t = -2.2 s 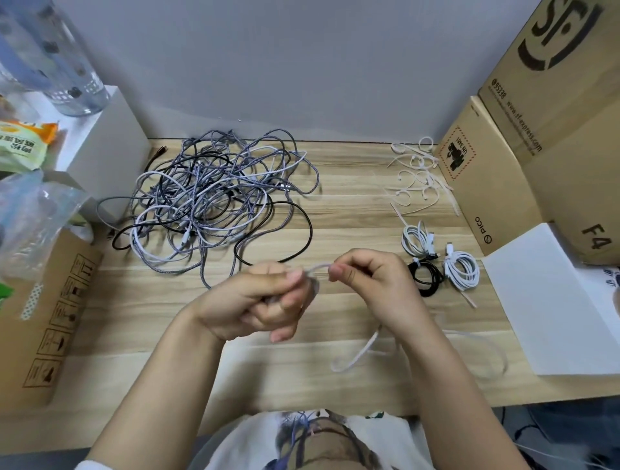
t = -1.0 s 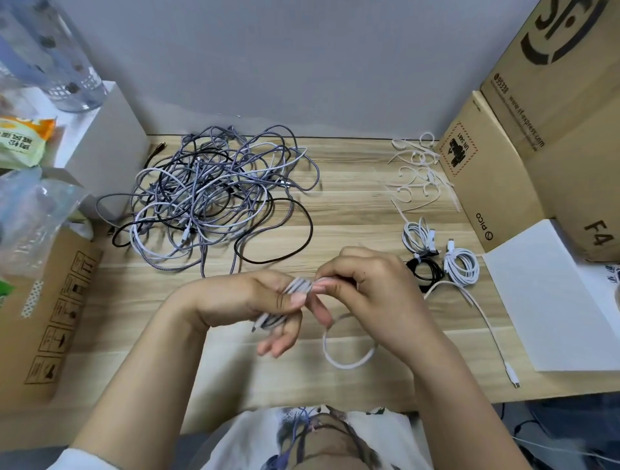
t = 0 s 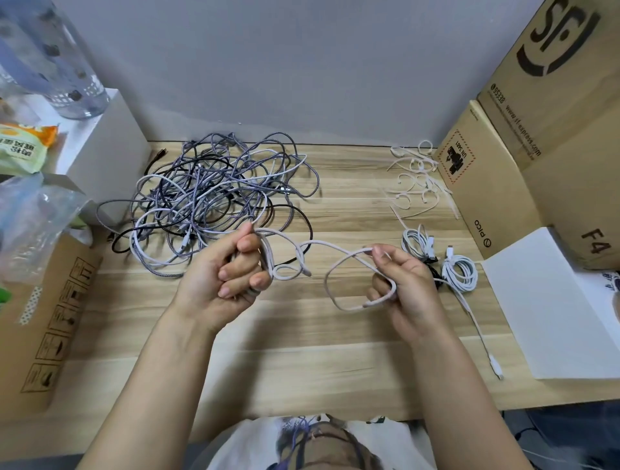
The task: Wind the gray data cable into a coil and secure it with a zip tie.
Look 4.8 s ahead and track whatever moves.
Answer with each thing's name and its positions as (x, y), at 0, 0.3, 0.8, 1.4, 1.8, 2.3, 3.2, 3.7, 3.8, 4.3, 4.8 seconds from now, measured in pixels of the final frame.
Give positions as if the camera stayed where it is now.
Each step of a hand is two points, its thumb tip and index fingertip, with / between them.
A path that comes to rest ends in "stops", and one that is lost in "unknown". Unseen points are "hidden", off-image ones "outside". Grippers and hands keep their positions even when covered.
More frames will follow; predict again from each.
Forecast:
light gray data cable: (286, 260) (297, 264) (278, 252) (268, 237) (268, 243) (296, 253) (296, 270) (289, 283) (288, 284) (270, 272) (300, 268)
left hand: (253, 220)/(244, 245) (270, 240)/(279, 264) (243, 223)/(261, 234) (231, 218)/(253, 224) (235, 216)/(254, 223) (271, 229)/(292, 234) (233, 237)/(247, 243) (221, 236)/(234, 241) (220, 235)/(233, 239) (231, 219)/(248, 226) (298, 229)/(313, 250)
right hand: (368, 250)/(366, 250) (388, 238)/(384, 241) (358, 302)/(385, 298) (349, 295)/(350, 269) (298, 361)/(296, 363) (312, 264)/(316, 257) (391, 241)/(391, 298) (341, 326)/(350, 339) (331, 325)/(366, 329) (377, 285)/(362, 284) (302, 274)/(302, 247)

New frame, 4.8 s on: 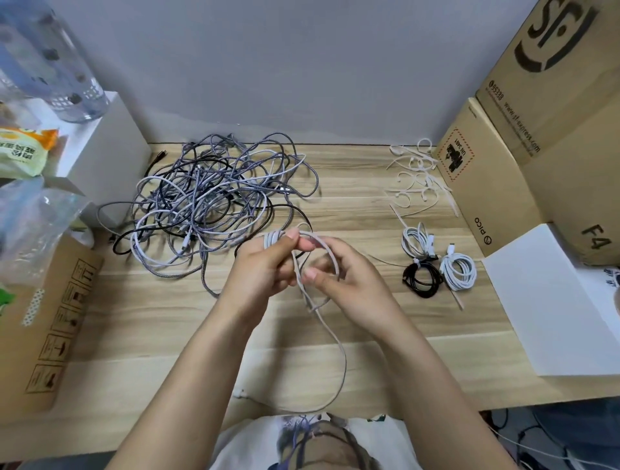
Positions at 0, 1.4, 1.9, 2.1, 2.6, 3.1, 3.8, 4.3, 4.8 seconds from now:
light gray data cable: (298, 266) (321, 298) (280, 258) (288, 239) (320, 294) (314, 271) (295, 240) (282, 235) (279, 265)
left hand: (295, 229)/(311, 249) (332, 261)/(338, 336) (271, 195)/(309, 199) (308, 233)/(319, 236) (334, 288)/(314, 336) (310, 242)/(296, 279) (283, 232)/(289, 257) (228, 234)/(242, 242) (286, 240)/(296, 256)
right hand: (300, 273)/(300, 246) (327, 269)/(344, 284) (299, 302)/(311, 325) (297, 310)/(315, 330) (343, 278)/(338, 273) (352, 245)/(345, 257) (356, 242)/(364, 270) (426, 227)/(442, 261) (324, 271)/(320, 242)

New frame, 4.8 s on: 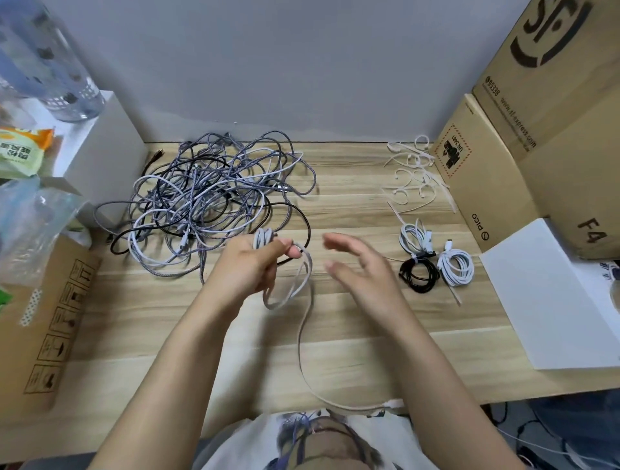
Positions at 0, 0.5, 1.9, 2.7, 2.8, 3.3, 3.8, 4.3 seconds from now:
light gray data cable: (279, 262) (326, 293) (289, 233) (291, 241) (290, 239) (288, 246) (288, 266) (288, 243)
left hand: (286, 236)/(295, 252) (318, 250)/(304, 278) (317, 245)/(319, 243) (312, 260)/(313, 268) (317, 259)/(316, 266) (320, 263)/(305, 275) (270, 241)/(252, 283) (296, 213)/(306, 225)
right hand: (324, 268)/(319, 239) (333, 243)/(329, 260) (327, 263)/(320, 262) (354, 223)/(358, 236) (352, 229)/(353, 240) (341, 230)/(346, 261) (356, 230)/(357, 264) (294, 285)/(327, 309)

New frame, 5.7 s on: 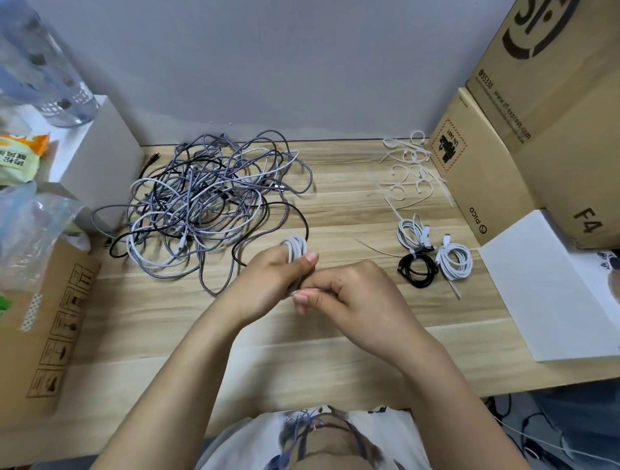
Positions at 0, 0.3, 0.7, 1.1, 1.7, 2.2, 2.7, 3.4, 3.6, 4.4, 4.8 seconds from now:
light gray data cable: (294, 250) (295, 293) (299, 231) (297, 227) (307, 206) (318, 203) (304, 194) (293, 219) (295, 231) (296, 240) (308, 248)
white zip tie: hidden hidden hidden hidden hidden hidden (393, 191) (340, 222) (309, 225) (289, 248) (299, 248)
left hand: (324, 251)/(304, 283) (311, 244)/(303, 313) (283, 203)/(285, 249) (288, 210)/(280, 267) (322, 200)/(327, 234) (319, 192)/(310, 220) (298, 190)/(295, 213) (322, 227)/(318, 253) (323, 246)/(326, 271) (329, 261)/(328, 277) (337, 272)/(330, 287)
right hand: (293, 290)/(294, 303) (324, 251)/(325, 263) (312, 242)/(305, 265) (311, 238)/(314, 276) (325, 214)/(312, 215) (317, 203)/(316, 208) (383, 193)/(399, 195) (316, 230)/(321, 224) (315, 252)/(320, 249) (317, 266)/(325, 266) (323, 273)/(337, 276)

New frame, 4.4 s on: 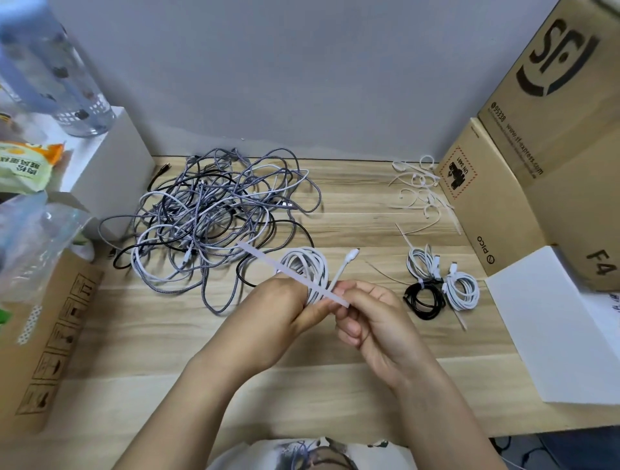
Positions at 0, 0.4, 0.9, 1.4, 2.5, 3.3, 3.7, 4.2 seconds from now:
light gray data cable: (307, 270) (318, 279) (314, 272) (310, 280) (302, 266) (304, 265) (310, 273) (313, 298)
white zip tie: (298, 277) (309, 278) (328, 272) (289, 299) (339, 271) (332, 275) (325, 280) (339, 353)
left hand: (340, 296)/(337, 309) (348, 307)/(338, 320) (338, 303)/(333, 308) (331, 299)/(306, 321) (321, 271)/(305, 299) (323, 274)/(307, 302) (336, 298)/(307, 304) (331, 332)/(303, 324)
right hand: (326, 297)/(335, 299) (332, 304)/(348, 311) (352, 310)/(345, 304) (321, 302)/(325, 305) (361, 283)/(377, 323) (347, 277)/(351, 324) (331, 278)/(345, 326) (302, 295)/(308, 286)

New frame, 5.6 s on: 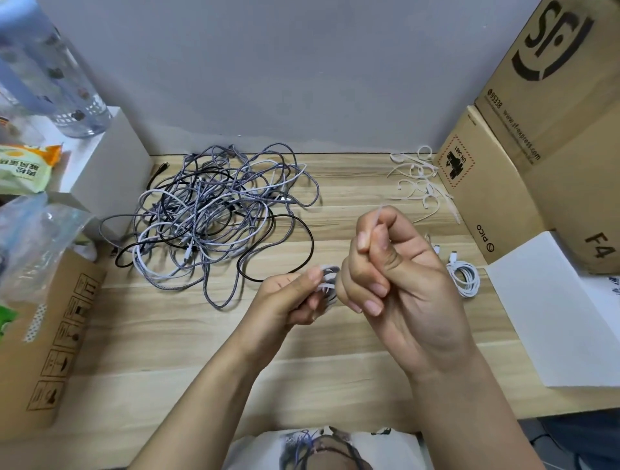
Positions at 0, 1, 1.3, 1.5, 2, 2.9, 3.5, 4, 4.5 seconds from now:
light gray data cable: (327, 284) (311, 268) (322, 265) (320, 257) (315, 278) (323, 289) (317, 286) (318, 307) (330, 322)
white zip tie: (335, 281) (342, 275) (419, 216) (414, 230) (350, 310) (355, 325) (334, 295) hidden hidden
left hand: (329, 276)/(315, 311) (341, 277)/(323, 302) (344, 275)/(316, 297) (345, 266)/(309, 292) (340, 300)/(302, 309) (348, 320)/(303, 311) (375, 342)/(308, 315) (358, 350)/(334, 333) (365, 333)/(370, 296)
right hand: (369, 227)/(367, 244) (406, 232)/(394, 278) (417, 237)/(407, 282) (422, 248)/(433, 305) (365, 280)/(396, 313) (357, 293)/(395, 314) (324, 305)/(349, 327) (310, 309)/(315, 305) (283, 287)/(285, 280)

